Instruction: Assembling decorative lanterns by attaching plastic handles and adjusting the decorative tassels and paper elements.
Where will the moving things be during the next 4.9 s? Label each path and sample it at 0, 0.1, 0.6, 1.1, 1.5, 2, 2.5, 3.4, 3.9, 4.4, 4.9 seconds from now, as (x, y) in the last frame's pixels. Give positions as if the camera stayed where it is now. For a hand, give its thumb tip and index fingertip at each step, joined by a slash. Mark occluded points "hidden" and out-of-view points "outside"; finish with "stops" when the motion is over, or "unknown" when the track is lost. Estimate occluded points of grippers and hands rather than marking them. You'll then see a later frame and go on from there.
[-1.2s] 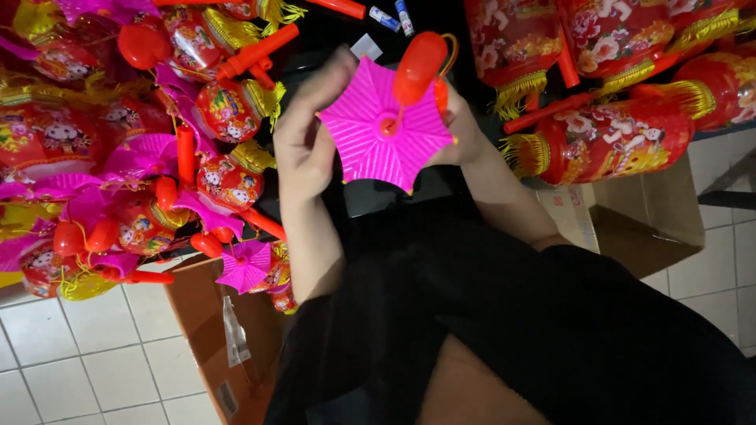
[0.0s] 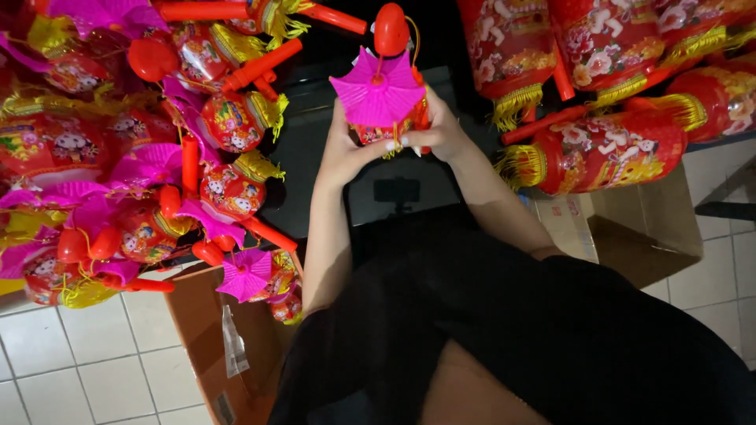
small red lantern with pink roof and red handle: (380, 106) (377, 99) (380, 99) (384, 106) (408, 85) (403, 85) (400, 89) (386, 105) (397, 98) (420, 79) (393, 105)
left hand: (393, 141)/(365, 92) (385, 128)/(361, 84) (400, 143)/(363, 87) (396, 145)/(374, 100) (382, 138)/(393, 148) (377, 144)/(386, 144) (387, 152)/(401, 139) (406, 148)/(374, 96) (397, 137)/(399, 121) (374, 128)/(374, 141) (406, 153)/(389, 106)
right hand: (398, 140)/(395, 88) (408, 120)/(397, 74) (399, 110)/(405, 61) (400, 128)/(406, 79) (425, 106)/(433, 64) (421, 107)/(425, 64) (412, 112)/(420, 64) (402, 124)/(411, 81) (415, 120)/(419, 76) (448, 100)/(440, 72) (407, 130)/(410, 89)

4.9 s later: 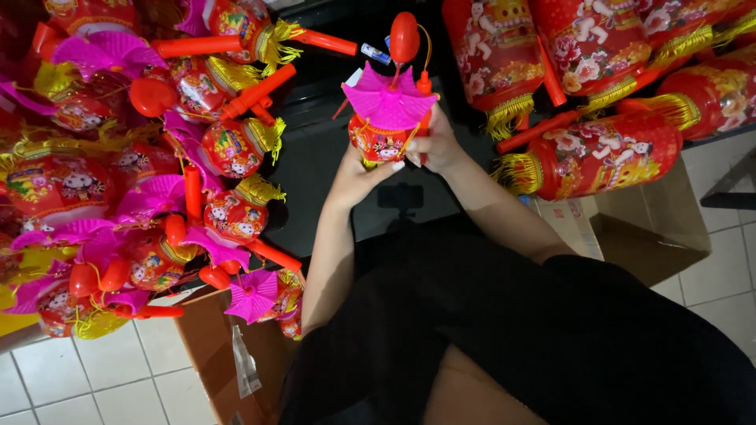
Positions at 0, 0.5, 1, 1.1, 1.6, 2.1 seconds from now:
small red lantern with pink roof and red handle: (385, 122) (388, 118) (405, 96) (412, 90) (384, 125) (401, 105)
left hand: (402, 167)/(382, 123) (408, 162)/(400, 158) (394, 164)/(387, 183) (391, 167)/(393, 159) (407, 178)/(348, 103) (385, 156)/(389, 166)
right hand: (401, 145)/(401, 105) (410, 138)/(413, 92) (430, 113)/(426, 86) (438, 111)/(431, 82) (401, 150)/(395, 108) (423, 124)/(416, 96)

